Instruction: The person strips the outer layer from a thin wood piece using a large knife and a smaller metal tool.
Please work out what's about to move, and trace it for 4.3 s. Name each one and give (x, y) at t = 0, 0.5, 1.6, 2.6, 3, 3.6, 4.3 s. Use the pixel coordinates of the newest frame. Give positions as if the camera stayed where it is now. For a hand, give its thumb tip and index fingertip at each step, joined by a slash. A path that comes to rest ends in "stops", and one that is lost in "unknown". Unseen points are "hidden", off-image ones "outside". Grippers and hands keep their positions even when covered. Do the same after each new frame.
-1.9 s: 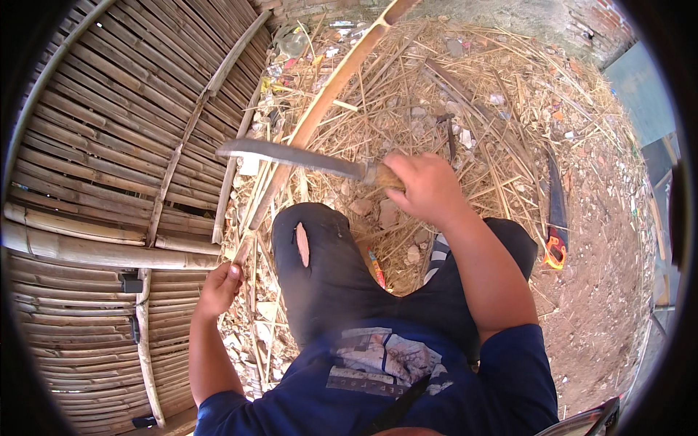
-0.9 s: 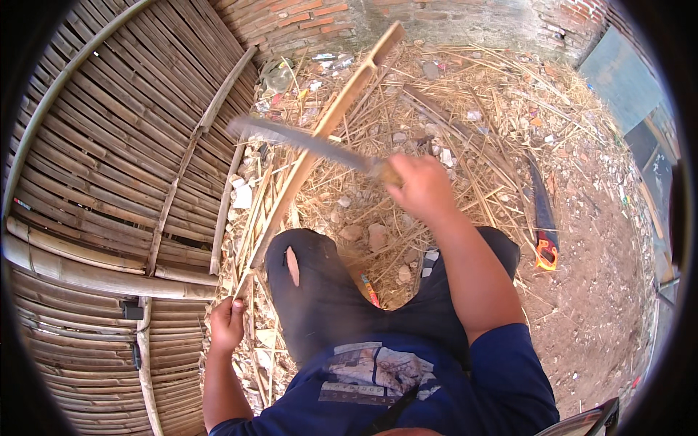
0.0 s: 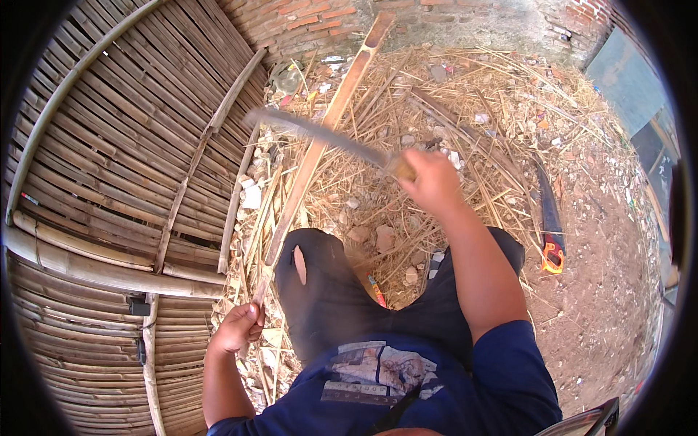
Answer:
large knife with wooden handle: (338, 140) (355, 107) (400, 126) (318, 176) (354, 172) (352, 156) (313, 168)
long split bamboo strip: (314, 153) (358, 175) (297, 191) (268, 166) (277, 170) (280, 171) (274, 173)
left hand: (254, 305)/(261, 324) (282, 287)/(289, 305) (122, 272)/(131, 213) (152, 180)/(182, 160) (144, 173)/(161, 168) (173, 145)/(185, 148) (172, 157)/(182, 157)
right hand: (402, 179)/(403, 164) (368, 189)/(367, 175) (385, 158)/(383, 163) (338, 220)/(351, 212) (365, 212)/(376, 208) (364, 204)/(372, 202) (333, 226)/(347, 217)

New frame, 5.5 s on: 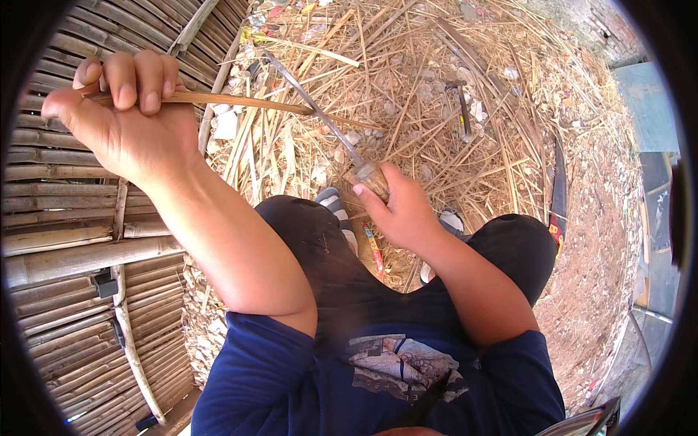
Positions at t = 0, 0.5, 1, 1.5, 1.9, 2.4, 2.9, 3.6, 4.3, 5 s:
large knife with wooden handle: (328, 122) (341, 125) (359, 133) (320, 121) (338, 94) (355, 88) (343, 88) (345, 94) (320, 118) (320, 113)
long split bamboo strip: (278, 106) (285, 103) (278, 107) (288, 100) (293, 98) (293, 98) (288, 99) (289, 95) (286, 98) (282, 98)
left hand: (47, 117)/(101, 88) (83, 79)/(110, 86) (93, 91)/(111, 88) (89, 64)/(113, 74) (95, 52)/(119, 72) (97, 51)/(124, 64) (97, 59)/(124, 69) (100, 58)/(126, 67) (104, 57)/(127, 72) (90, 69)/(128, 74)
right hand: (360, 191)/(374, 179) (360, 185)/(376, 181) (367, 182)/(383, 180) (346, 194)/(364, 184) (356, 194)/(377, 181) (363, 183)/(379, 166) (362, 179)/(377, 167) (371, 175)/(376, 167) (357, 178)/(372, 174) (360, 175)/(378, 179)

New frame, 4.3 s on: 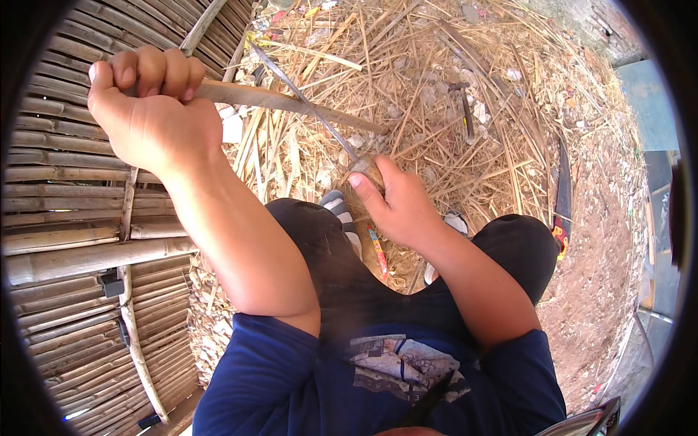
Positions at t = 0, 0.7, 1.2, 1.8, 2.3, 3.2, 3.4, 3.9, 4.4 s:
large knife with wooden handle: (323, 121) (322, 116) (328, 117) (327, 122) (342, 120) (335, 123) (335, 119) (334, 117) (319, 122)
long split bamboo strip: (287, 102) (283, 102) (290, 101) (296, 96) (300, 98) (304, 95) (293, 99) (295, 95) (290, 99)
left hand: (111, 65)/(133, 79) (98, 76)/(135, 80) (66, 94)/(141, 76) (75, 92)/(138, 85) (87, 81)/(142, 81) (87, 75)/(150, 82) (84, 84)/(142, 91) (68, 105)/(146, 90) (76, 96)/(141, 86)
right hand: (359, 179)/(374, 176) (362, 177)/(380, 181) (360, 176)/(378, 178) (356, 181)/(374, 189) (378, 178)/(394, 160) (361, 183)/(379, 168) (364, 179)/(380, 172) (364, 167)/(377, 171) (355, 181)/(370, 176)

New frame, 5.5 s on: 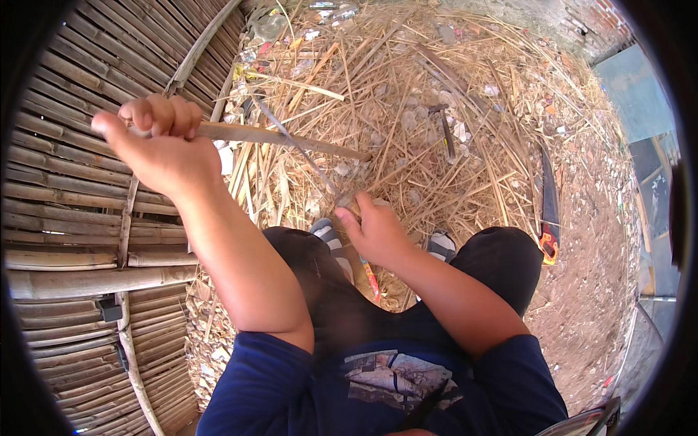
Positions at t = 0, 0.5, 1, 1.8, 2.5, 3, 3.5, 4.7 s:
large knife with wooden handle: (305, 156) (308, 158) (292, 159) (307, 163) (290, 143) (313, 156) (308, 133) (312, 130)
long split bamboo strip: (273, 137) (276, 139) (290, 137) (286, 139) (285, 136) (280, 137) stops
left hand: (92, 121)/(147, 123) (91, 126)/(141, 130) (102, 116)/(146, 127) (97, 118)/(141, 134) (100, 117)/(148, 126) (106, 111)/(148, 120) (105, 113)/(149, 119) (90, 126)/(149, 129)
right hand: (340, 212)/(356, 208) (343, 205)/(357, 214) (337, 214)/(352, 204) (334, 212)/(349, 213) (340, 213)/(352, 200) (345, 207)/(362, 216) (346, 207)/(357, 207) (358, 199)/(360, 207)

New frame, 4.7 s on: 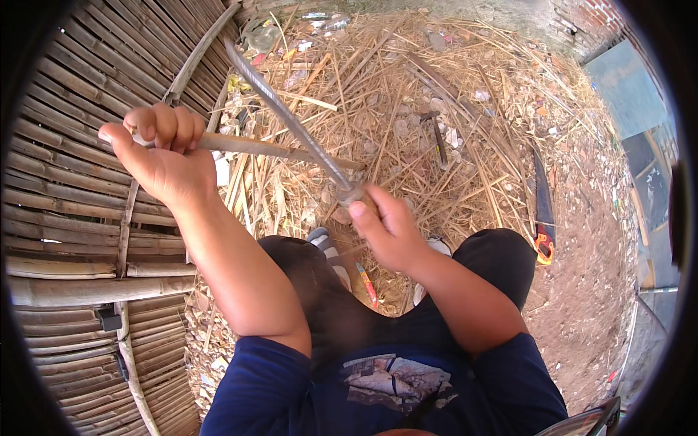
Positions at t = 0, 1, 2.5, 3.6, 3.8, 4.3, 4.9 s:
large knife with wooden handle: (306, 140) (304, 166) (302, 164) (305, 169) (303, 170) (310, 167) (313, 161)
long split bamboo strip: (274, 150) (261, 153) (254, 152) (269, 149) (278, 152) (287, 152) (288, 150)
left hand: (95, 134)/(151, 138) (87, 155)/(147, 144) (115, 119)/(152, 134) (121, 115)/(146, 140) (120, 119)/(144, 139) (130, 111)/(153, 134) (132, 110)/(156, 130)
right hand: (352, 206)/(354, 214) (337, 212)/(351, 215) (335, 214)/(355, 211) (336, 213)/(354, 212) (336, 218)/(354, 208) (343, 212)/(356, 200) (346, 207)/(354, 200)

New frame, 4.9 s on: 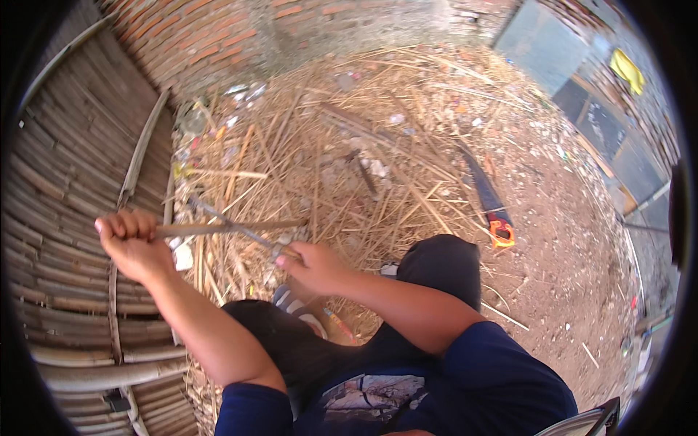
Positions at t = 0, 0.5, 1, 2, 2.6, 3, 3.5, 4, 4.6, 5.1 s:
large knife with wooden handle: (245, 231) (256, 228) (255, 233) (229, 240) (264, 239) (265, 237) (251, 238) (267, 232) (294, 232) (291, 242)
long split bamboo strip: (216, 229) (206, 228) (204, 232) (202, 235) (207, 233) (214, 229) (212, 231) (211, 230) stops
left hand: (100, 217)/(120, 231) (101, 215)/(122, 230) (97, 221)/(118, 234) (95, 225)/(114, 236) (91, 231)/(110, 242) (93, 223)/(113, 237) stops
right hand: (280, 262)/(289, 254) (286, 256)/(298, 255) (285, 267)/(298, 260) (273, 276)/(282, 259) (290, 269)/(305, 262) (290, 269)/(305, 263) (276, 267)/(293, 262) (289, 262)/(306, 257) (307, 256)/(319, 252) (302, 260)/(312, 253)

